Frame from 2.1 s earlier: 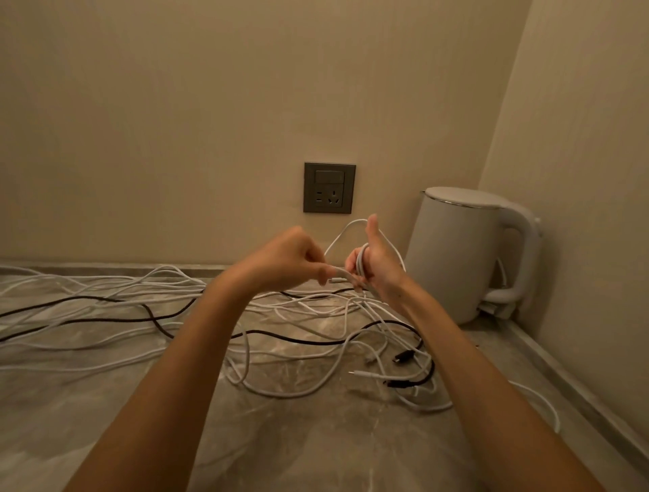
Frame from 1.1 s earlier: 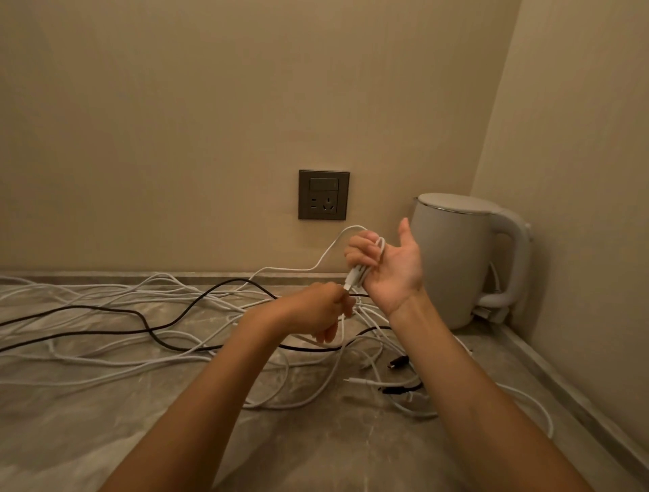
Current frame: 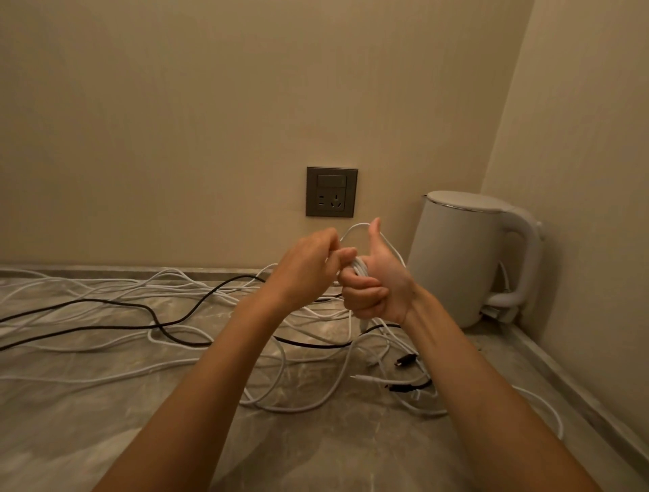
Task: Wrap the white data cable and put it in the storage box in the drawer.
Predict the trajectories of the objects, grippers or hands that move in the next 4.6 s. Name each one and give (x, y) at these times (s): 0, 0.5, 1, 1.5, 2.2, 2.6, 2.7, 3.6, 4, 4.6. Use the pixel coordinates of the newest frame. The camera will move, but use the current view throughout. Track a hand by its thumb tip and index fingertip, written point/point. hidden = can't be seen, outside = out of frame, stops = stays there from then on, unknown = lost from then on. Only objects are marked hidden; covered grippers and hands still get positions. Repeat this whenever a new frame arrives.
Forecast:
white data cable: (359, 267) (353, 277) (345, 262) (329, 249) (351, 230) (364, 232) (364, 235) (332, 291) (349, 248) (350, 241)
left hand: (354, 244)/(346, 255) (354, 243)/(349, 267) (331, 227)/(333, 244) (312, 218)/(315, 238) (347, 230)/(352, 246) (338, 257)/(336, 279) (338, 268)/(337, 289) (332, 251)/(325, 262) (340, 243)/(343, 267) (335, 257)/(333, 279)
right hand: (367, 217)/(370, 280) (388, 217)/(358, 268) (363, 221)/(335, 240) (335, 235)/(329, 251) (360, 222)/(349, 232) (381, 222)/(376, 221) (382, 225)/(377, 222) (332, 277)/(328, 287) (354, 237)/(347, 242) (364, 234)/(357, 227)

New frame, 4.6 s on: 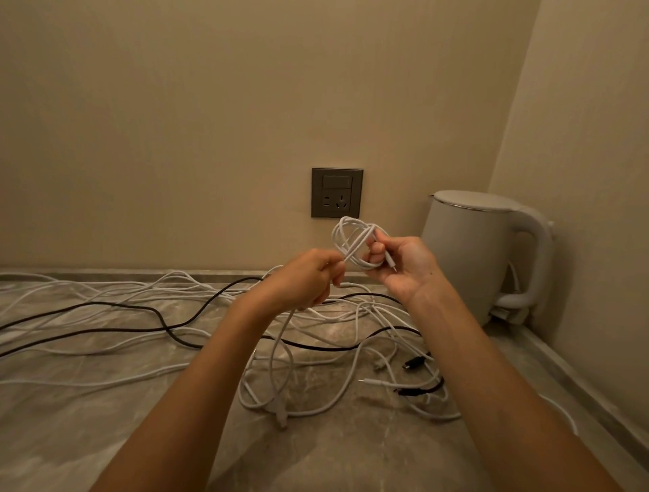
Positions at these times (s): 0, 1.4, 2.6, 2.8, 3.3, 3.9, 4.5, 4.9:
white data cable: (357, 242) (366, 241) (361, 234) (353, 250) (348, 261) (347, 263) (331, 271) (331, 278)
left hand: (342, 258)/(340, 280) (353, 235)/(357, 242) (365, 245)/(352, 242) (361, 238)/(346, 243) (345, 268)/(352, 256) (343, 265)/(342, 259) (326, 263)/(323, 266) (337, 287)/(332, 279)
right hand: (370, 234)/(363, 228) (374, 228)/(368, 232) (347, 248)/(349, 255) (343, 240)/(331, 254) (344, 236)/(334, 266) (345, 239)/(329, 270) (334, 263)/(334, 280) (335, 269)/(334, 289)

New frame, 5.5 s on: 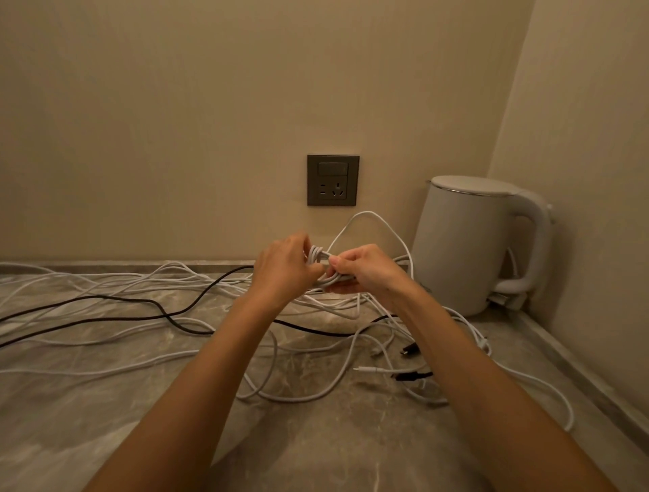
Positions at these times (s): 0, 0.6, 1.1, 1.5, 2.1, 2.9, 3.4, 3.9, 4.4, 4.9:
white data cable: (323, 264) (328, 251) (320, 235) (315, 249) (321, 245) (319, 262) (323, 245) (330, 249) (328, 247) (327, 256)
left hand: (326, 258)/(316, 253) (307, 254)/(311, 248) (305, 240)/(307, 265) (302, 252)/(302, 238) (301, 221)/(315, 245) (310, 237)/(314, 256) (308, 222)/(306, 234) (325, 240)/(327, 247) (324, 240)/(316, 250) (322, 250)/(310, 244)
right hand: (329, 257)/(327, 276) (343, 243)/(336, 255) (338, 232)/(328, 239) (328, 238)/(317, 246) (338, 240)/(322, 228) (331, 248)/(321, 241) (336, 242)/(333, 225) (334, 236)/(327, 233) (337, 236)/(330, 237) (330, 236)/(319, 239)

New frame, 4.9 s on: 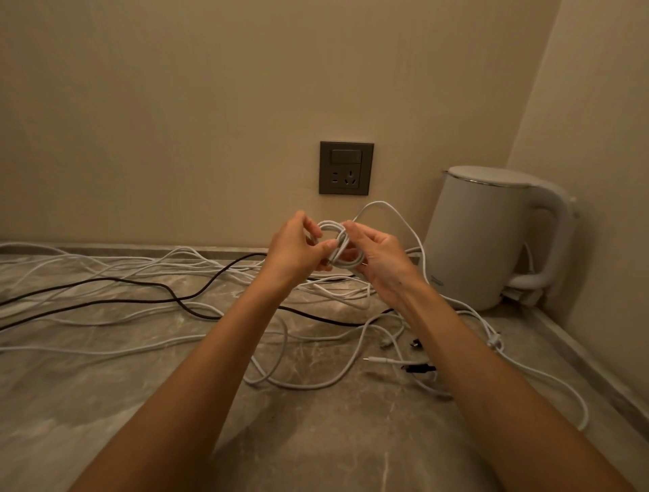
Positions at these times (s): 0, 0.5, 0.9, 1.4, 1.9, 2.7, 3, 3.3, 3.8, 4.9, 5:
white data cable: (339, 244) (338, 239) (322, 248) (208, 294) (243, 303) outside hidden hidden hidden hidden hidden
left hand: (334, 238)/(321, 232) (331, 233)/(315, 220) (304, 233)/(302, 235) (215, 280)/(204, 281) (247, 293)/(235, 291) outside unknown
right hand: (342, 224)/(331, 227) (355, 230)/(346, 215) (331, 231)/(325, 226) (224, 265)/(219, 266) (244, 279)/(263, 278) outside unknown

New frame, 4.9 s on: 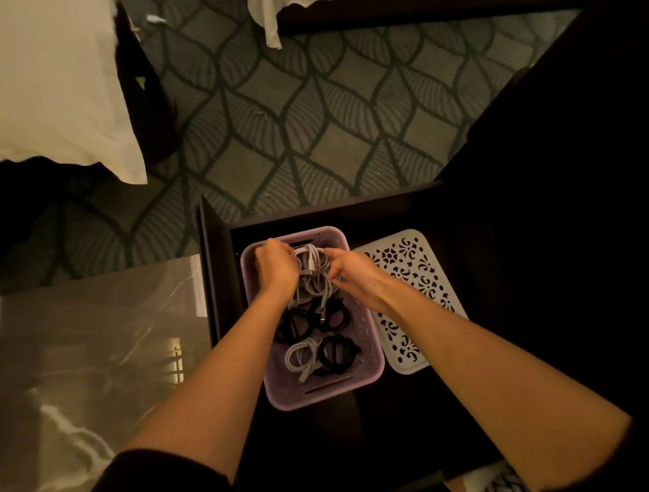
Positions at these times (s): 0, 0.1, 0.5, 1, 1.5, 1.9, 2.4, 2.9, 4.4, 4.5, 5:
white data cable: (310, 261) (310, 260) (310, 260) (338, 276) hidden hidden hidden hidden hidden hidden hidden
left hand: (284, 256)/(293, 256) (283, 255)/(294, 257) (278, 250)/(286, 246) (390, 148)/(406, 154) unknown
right hand: (329, 278)/(322, 250) (329, 274)/(318, 251) (335, 247)/(326, 248) (462, 169)/(440, 175) unknown

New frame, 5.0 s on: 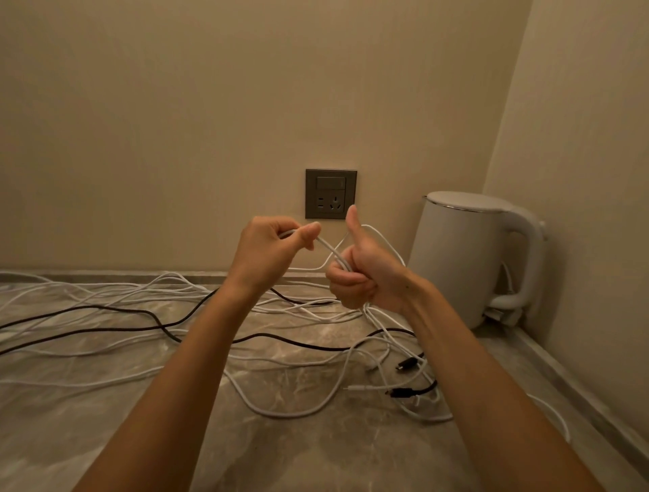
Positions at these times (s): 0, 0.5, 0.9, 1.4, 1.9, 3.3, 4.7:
white data cable: (339, 258) (361, 275) (371, 246) (341, 268) (345, 287) (347, 272) (330, 270)
left hand: (321, 221)/(318, 246) (361, 286)/(366, 310) (357, 288)/(351, 313) (324, 228)/(316, 254) (338, 266)/(352, 281) (329, 249)/(324, 265) (314, 228)/(311, 247)
right hand: (350, 207)/(362, 274) (403, 202)/(399, 241) (383, 202)/(356, 252) (346, 216)/(352, 285) (382, 209)/(368, 249) (351, 217)/(360, 285) (344, 220)/(323, 261)

